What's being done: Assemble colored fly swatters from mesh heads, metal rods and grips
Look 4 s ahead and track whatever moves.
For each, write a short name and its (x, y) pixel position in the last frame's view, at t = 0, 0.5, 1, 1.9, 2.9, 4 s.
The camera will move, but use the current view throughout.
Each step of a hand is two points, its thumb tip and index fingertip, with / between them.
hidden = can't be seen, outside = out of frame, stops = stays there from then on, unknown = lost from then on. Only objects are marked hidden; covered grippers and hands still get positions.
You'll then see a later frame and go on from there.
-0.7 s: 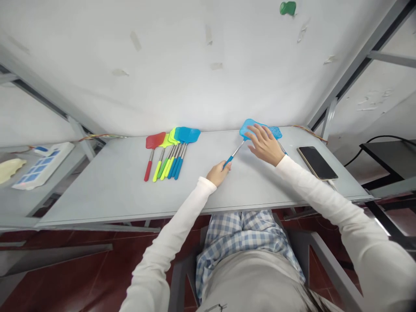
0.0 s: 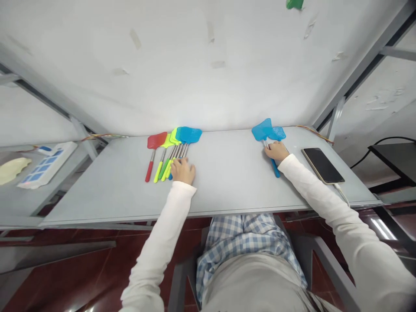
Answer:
blue telescopic fly swatter: (185, 151) (197, 152) (239, 143) (233, 141) (241, 146) (244, 144)
left hand: (194, 165)/(190, 160) (196, 157)/(193, 156) (223, 147)/(226, 143) (215, 146)/(216, 144) (226, 151)/(223, 152) (223, 151)/(221, 154)
right hand: (265, 148)/(267, 151) (274, 149)/(278, 145) (243, 144)/(242, 144) (251, 139)/(251, 138) (241, 147)/(244, 148) (245, 142)/(249, 146)

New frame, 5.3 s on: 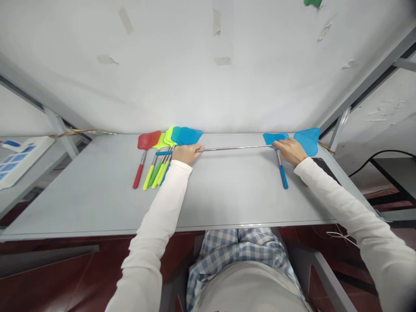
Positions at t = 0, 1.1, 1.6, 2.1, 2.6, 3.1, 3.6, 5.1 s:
blue telescopic fly swatter: (239, 147) (237, 165) (234, 157) (237, 156) (235, 156) (239, 148) (249, 147) (244, 145)
left hand: (204, 148)/(198, 151) (231, 163)/(229, 162) (229, 156)/(224, 157) (232, 159)/(229, 158) (232, 158)/(228, 157) (225, 153)/(222, 154) (226, 153)/(226, 152) (195, 149)/(191, 150)
right hand: (277, 146)/(272, 149) (234, 164)/(235, 165) (251, 152)/(254, 150) (256, 150)/(254, 155) (240, 154)/(239, 156) (260, 146)/(255, 148) (241, 149)/(241, 149) (283, 137)/(291, 143)

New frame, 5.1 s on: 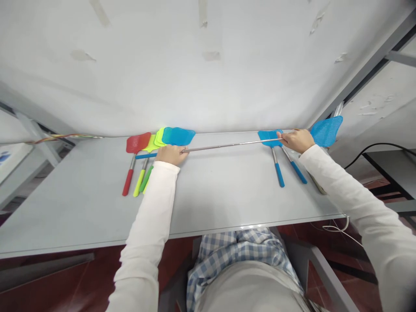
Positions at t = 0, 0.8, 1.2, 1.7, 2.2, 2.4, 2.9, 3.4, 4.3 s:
blue telescopic fly swatter: (239, 144) (234, 162) (234, 157) (234, 163) (244, 150) (239, 149) (246, 160) (259, 154) (270, 153)
blue telescopic fly swatter: (174, 153) (174, 153) (174, 153) (174, 153) (174, 153) (174, 153) (174, 153) (174, 153) (185, 156)
left hand: (188, 151)/(184, 152) (226, 163)/(224, 163) (213, 163)/(211, 165) (224, 167)/(222, 165) (219, 165)/(215, 163) (218, 165)/(216, 170) (252, 184)/(246, 186) (202, 175)/(199, 170) (182, 165)/(179, 163)
right hand: (278, 135)/(286, 141) (231, 161)/(234, 161) (250, 157)/(256, 152) (235, 162)/(240, 161) (248, 149)/(247, 143) (248, 147)/(247, 134) (245, 160)/(244, 157) (260, 156)/(263, 153) (269, 162)/(272, 156)

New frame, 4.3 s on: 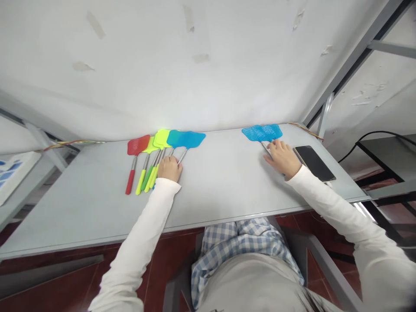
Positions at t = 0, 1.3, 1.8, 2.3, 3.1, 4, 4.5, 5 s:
blue telescopic fly swatter: (183, 155) (231, 152) (235, 153) (235, 153) (233, 154) (230, 156) stops
left hand: (180, 164)/(178, 162) (219, 159)/(216, 157) (225, 158)/(220, 157) (210, 161)/(205, 162) (190, 173)/(187, 176) (216, 164)/(210, 164) (211, 166)/(205, 166) (220, 166)/(214, 166)
right hand: (263, 156)/(266, 150) (242, 150)/(241, 149) (232, 155)/(234, 153) (248, 151)/(254, 150) (263, 145)/(268, 145) (238, 156)/(245, 152) (239, 157)/(244, 151) (238, 153)/(246, 153)

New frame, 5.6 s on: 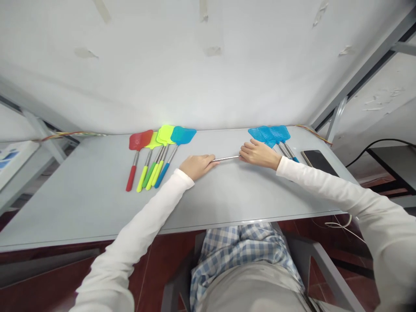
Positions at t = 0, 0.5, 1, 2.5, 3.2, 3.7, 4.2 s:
blue telescopic fly swatter: (233, 157) (236, 156) (237, 152) (229, 150) (235, 147) (235, 150) (239, 151)
left hand: (218, 164)/(212, 164) (231, 163)/(227, 161) (227, 156)/(223, 159) (200, 162)/(192, 163) (208, 158)/(203, 158) (194, 161)/(189, 163) (186, 169)/(180, 168)
right hand: (238, 158)/(243, 155) (239, 156)/(241, 152) (239, 153)/(242, 150) (264, 146)/(269, 144) (255, 147)/(265, 145) (272, 144)/(282, 143) (281, 144)/(291, 141)

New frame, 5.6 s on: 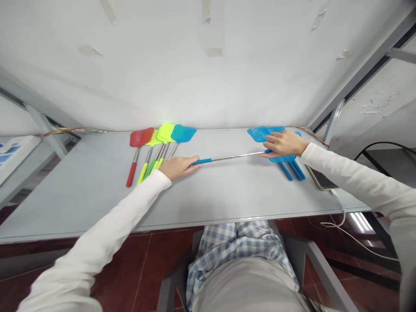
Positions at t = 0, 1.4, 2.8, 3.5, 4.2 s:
blue telescopic fly swatter: (239, 156) (241, 153) (265, 153) stops
blue telescopic fly swatter: (174, 150) (174, 150) (195, 151) (233, 154) (223, 154)
left hand: (202, 167)/(196, 166) (238, 174)/(237, 182) (191, 159)/(189, 157) (234, 156)/(227, 154) (189, 161)/(183, 164)
right hand: (260, 153)/(269, 148) (236, 155)/(239, 159) (255, 157)/(253, 147) (238, 153)/(237, 154) (260, 149)/(258, 146)

